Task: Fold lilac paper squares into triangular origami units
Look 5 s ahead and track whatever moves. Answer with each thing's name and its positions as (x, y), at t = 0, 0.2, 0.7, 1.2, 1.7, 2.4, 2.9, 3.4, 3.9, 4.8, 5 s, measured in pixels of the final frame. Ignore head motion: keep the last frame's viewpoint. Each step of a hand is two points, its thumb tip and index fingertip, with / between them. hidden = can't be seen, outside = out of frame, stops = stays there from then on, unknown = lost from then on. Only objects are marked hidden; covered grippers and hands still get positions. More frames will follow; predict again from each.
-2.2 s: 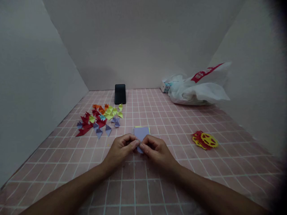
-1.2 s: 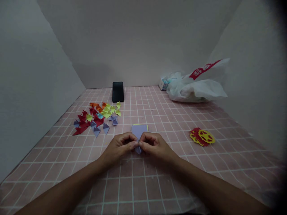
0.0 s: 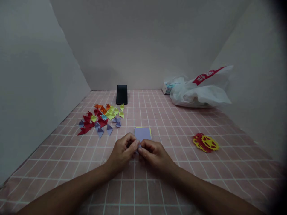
folded lilac paper: (139, 147) (138, 147) (140, 148) (139, 149) (141, 148) (144, 150) (148, 141) (148, 139) stops
left hand: (140, 141)/(135, 147) (141, 140)/(137, 146) (142, 142)/(138, 147) (141, 142)/(138, 148) (143, 140)/(141, 147) (146, 146)/(142, 154) (125, 102)/(123, 101) (128, 94)/(119, 86) stops
right hand: (137, 148)/(142, 156) (139, 144)/(141, 156) (139, 145)/(142, 154) (139, 147)/(141, 155) (141, 144)/(145, 152) (145, 142)/(146, 148) (148, 134)/(151, 140) (147, 133)/(148, 140) stops

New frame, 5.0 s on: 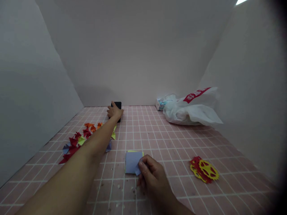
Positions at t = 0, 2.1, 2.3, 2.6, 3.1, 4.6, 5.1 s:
folded lilac paper: (138, 170) (142, 163) (142, 163) (142, 163) (142, 164) (141, 164) (139, 165)
left hand: (122, 110)/(112, 102) (112, 109)/(113, 114) (113, 110)/(113, 116) (114, 111)/(113, 117) unknown
right hand: (138, 161)/(140, 171) (142, 155)/(143, 164) (141, 155)/(143, 164) (141, 155)/(143, 164) (141, 155)/(143, 165) (141, 155)/(144, 164) (140, 160)/(143, 169)

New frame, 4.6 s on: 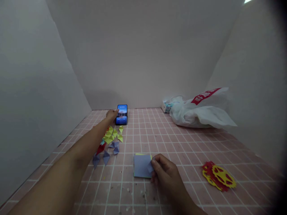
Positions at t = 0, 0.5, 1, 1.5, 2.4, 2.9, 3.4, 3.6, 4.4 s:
folded lilac paper: (150, 167) (149, 169) (147, 173) (143, 176) (143, 178) (143, 174) (148, 179) (148, 178) (146, 173)
left hand: (122, 109)/(120, 111) (150, 163)/(147, 163) (147, 175)/(144, 179) (144, 171)/(141, 177) (145, 171)/(141, 176) (145, 171)/(142, 177) (151, 180)/(146, 184) (149, 177)/(145, 183) (146, 171)/(141, 178)
right hand: (150, 158)/(153, 168) (149, 164)/(152, 173) (147, 166)/(149, 173) (141, 174)/(146, 184) (141, 175)/(147, 183) (144, 172)/(148, 181) (146, 171)/(150, 179) (148, 169)/(151, 179) (151, 170)/(150, 178)

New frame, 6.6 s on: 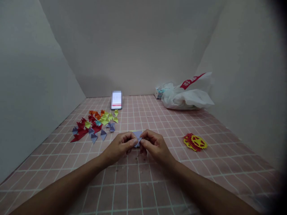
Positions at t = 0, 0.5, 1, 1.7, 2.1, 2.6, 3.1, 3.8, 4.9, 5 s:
folded lilac paper: (139, 140) (139, 141) (139, 144) (135, 144) (136, 141) (136, 138) (134, 134) (136, 135) (138, 139) (138, 139)
left hand: (139, 140)/(134, 147) (139, 140)/(132, 146) (141, 143)/(136, 148) (137, 137)/(134, 144) (136, 136)/(134, 140) (135, 134)/(138, 138) (134, 134)/(133, 137) (134, 135)/(131, 134) (138, 138)/(135, 138) (138, 138)/(136, 138)
right hand: (139, 140)/(142, 143) (141, 136)/(142, 144) (138, 137)/(144, 148) (136, 146)/(140, 149) (138, 141)/(140, 146) (137, 140)/(139, 146) (140, 135)/(143, 138) (140, 136)/(139, 138) (140, 140)/(136, 137) (141, 141)/(137, 135)

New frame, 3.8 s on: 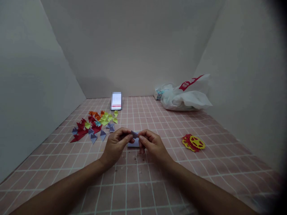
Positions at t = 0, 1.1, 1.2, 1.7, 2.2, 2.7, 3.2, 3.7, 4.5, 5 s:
folded lilac paper: (135, 135) (137, 139) (137, 139) (138, 140) (136, 139) (136, 139) stops
left hand: (133, 135)/(131, 134) (137, 138)/(134, 138) (137, 139)/(135, 138) (138, 141)/(137, 141) (135, 138)/(134, 138) (134, 139)/(134, 140) (133, 139)/(133, 141) (133, 139)/(135, 140) (133, 139)/(134, 143) (133, 139)/(134, 142)
right hand: (139, 136)/(138, 138) (139, 140)/(135, 137) (140, 141)/(136, 135) (143, 138)/(141, 138) (138, 139)/(136, 139) (137, 138)/(137, 139) (135, 142)/(139, 143) (136, 139)/(137, 143) stops

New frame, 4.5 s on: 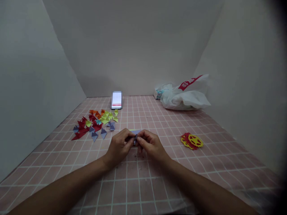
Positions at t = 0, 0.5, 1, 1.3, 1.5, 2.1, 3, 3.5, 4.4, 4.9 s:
right hand: (135, 138)/(137, 141) (136, 137)/(138, 140) (137, 135)/(138, 140) (137, 137)/(139, 141) (140, 134)/(142, 138) (139, 136)/(143, 136) (134, 145)/(139, 148) (137, 136)/(138, 140) (136, 137)/(139, 140) (136, 138)/(138, 142)

